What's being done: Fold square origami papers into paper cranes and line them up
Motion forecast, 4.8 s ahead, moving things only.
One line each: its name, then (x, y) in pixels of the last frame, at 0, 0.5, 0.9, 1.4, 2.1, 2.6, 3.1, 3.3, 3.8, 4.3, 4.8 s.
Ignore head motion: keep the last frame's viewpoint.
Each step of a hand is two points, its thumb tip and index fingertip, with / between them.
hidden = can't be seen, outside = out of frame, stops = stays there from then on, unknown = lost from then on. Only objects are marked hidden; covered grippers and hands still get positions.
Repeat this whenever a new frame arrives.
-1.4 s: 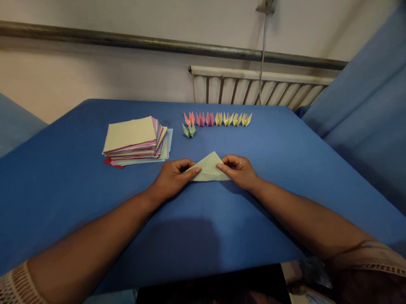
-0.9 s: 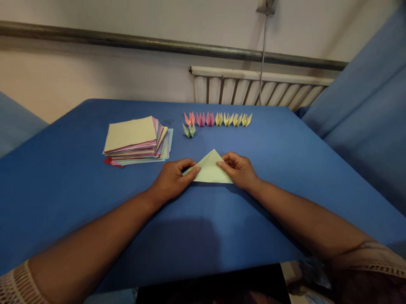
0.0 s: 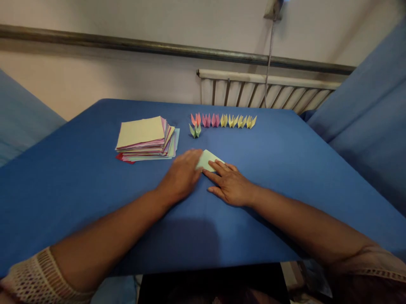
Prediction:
left hand: (202, 169)/(203, 154) (209, 216)/(196, 180) (223, 197)/(221, 163) (219, 200)/(209, 168) (218, 200)/(211, 169) (199, 181)/(179, 172) (215, 180)/(206, 157) (212, 181)/(204, 156) (211, 181)/(205, 157) (212, 187)/(208, 161) (196, 183)/(178, 181)
right hand: (208, 190)/(204, 171) (209, 190)/(204, 172) (208, 190)/(203, 172) (212, 190)/(210, 169) (210, 189)/(209, 167) (210, 190)/(211, 168) (210, 190)/(210, 169) (208, 180)/(211, 162) (208, 179)/(219, 159) (204, 189)/(208, 164) (221, 174)/(231, 170)

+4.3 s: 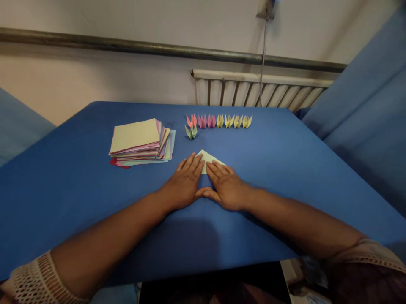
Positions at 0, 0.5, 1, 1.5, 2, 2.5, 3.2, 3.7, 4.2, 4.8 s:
light green origami paper: (204, 164) (204, 165) (204, 165) (205, 172) (208, 173) (212, 169) (206, 160) (204, 161) stops
left hand: (210, 189)/(205, 163) (194, 186)/(176, 185) (199, 176)/(196, 155) (193, 177)/(202, 178) (188, 172)/(194, 177) (196, 176)/(199, 178) (197, 167)/(196, 161) (195, 168)/(198, 154) (209, 209)/(195, 179) (208, 205)/(190, 179)
right hand: (202, 192)/(205, 166) (219, 176)/(228, 171) (213, 173)/(213, 154) (213, 175)/(206, 168) (218, 163)/(216, 147) (226, 164)/(218, 150) (218, 165)/(221, 167) (209, 180)/(205, 163) (208, 185)/(206, 168) unknown

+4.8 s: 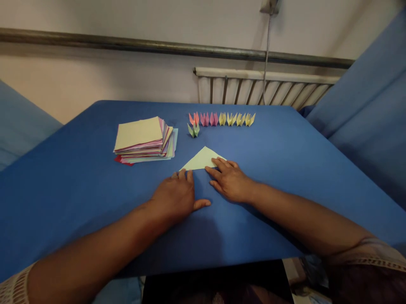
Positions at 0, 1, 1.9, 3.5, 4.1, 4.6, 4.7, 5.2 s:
light green origami paper: (205, 160) (207, 158) (208, 158) (210, 158) (213, 160) (212, 153) (212, 155) (210, 158)
left hand: (210, 202)/(192, 177) (217, 189)/(213, 164) (217, 179)/(211, 155) (204, 167)/(194, 141) (204, 176)/(206, 161) (200, 165)/(202, 157) (199, 162)/(198, 158) (199, 164)/(202, 148)

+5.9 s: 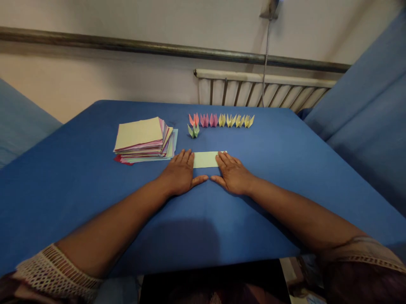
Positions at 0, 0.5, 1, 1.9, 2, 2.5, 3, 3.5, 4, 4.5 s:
light green origami paper: (207, 160) (210, 158) (211, 158) (214, 161) (214, 167) (209, 163) (209, 158) stops
left hand: (208, 177)/(194, 155) (213, 194)/(208, 165) (205, 175)/(201, 159) (198, 168)/(205, 163) (198, 168)/(205, 163) (197, 170)/(202, 159) (199, 163)/(197, 163) (209, 168)/(208, 149) (213, 180)/(200, 156) (213, 195)/(207, 166)
right hand: (210, 178)/(216, 157) (213, 186)/(213, 167) (228, 160)/(228, 156) (227, 153)/(221, 148) (227, 152)/(223, 146) (230, 166)/(217, 156) (222, 161)/(222, 155) (206, 182)/(205, 161) (211, 178)/(215, 157) (207, 185)/(208, 166)

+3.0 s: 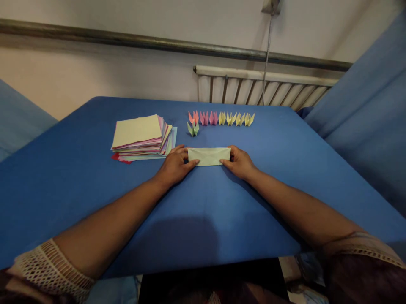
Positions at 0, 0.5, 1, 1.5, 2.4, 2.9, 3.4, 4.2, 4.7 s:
light green origami paper: (209, 156) (209, 157) (207, 157) (207, 157) (209, 154) (209, 150) (206, 148) (206, 152) (208, 157)
left hand: (198, 161)/(196, 162) (208, 167)/(208, 147) (212, 178)/(199, 155) (213, 194)/(206, 165) (202, 159)/(197, 146) (198, 156)/(190, 140) (194, 153)/(189, 136) (197, 154)/(194, 155) (205, 162)/(200, 161)
right hand: (222, 160)/(221, 153) (206, 181)/(204, 160) (210, 177)/(214, 156) (207, 183)/(207, 164) (216, 161)/(222, 148) (218, 156)/(227, 134) (219, 151)/(220, 140) (218, 156)/(216, 154) (214, 160)/(212, 160)

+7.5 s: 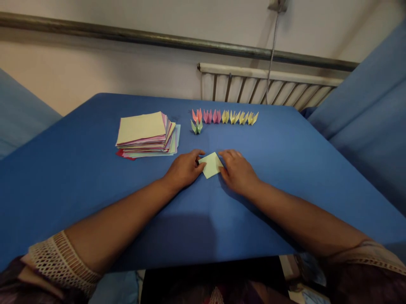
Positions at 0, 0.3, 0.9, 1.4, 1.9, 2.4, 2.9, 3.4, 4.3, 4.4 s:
left hand: (205, 165)/(207, 156) (204, 165)/(206, 152) (217, 183)/(214, 159) (204, 194)/(212, 177) (205, 174)/(205, 169) (206, 168)/(203, 171) (204, 168)/(205, 164) (212, 181)/(210, 172) (201, 165)/(206, 165) (202, 165)/(205, 164)
right hand: (221, 167)/(217, 155) (207, 189)/(208, 167) (208, 190)/(210, 166) (220, 178)/(216, 172) (218, 174)/(217, 169) (217, 168)/(219, 170) (221, 169)/(214, 167) (223, 168)/(219, 170) (223, 171)/(211, 169) (220, 169)/(211, 166)

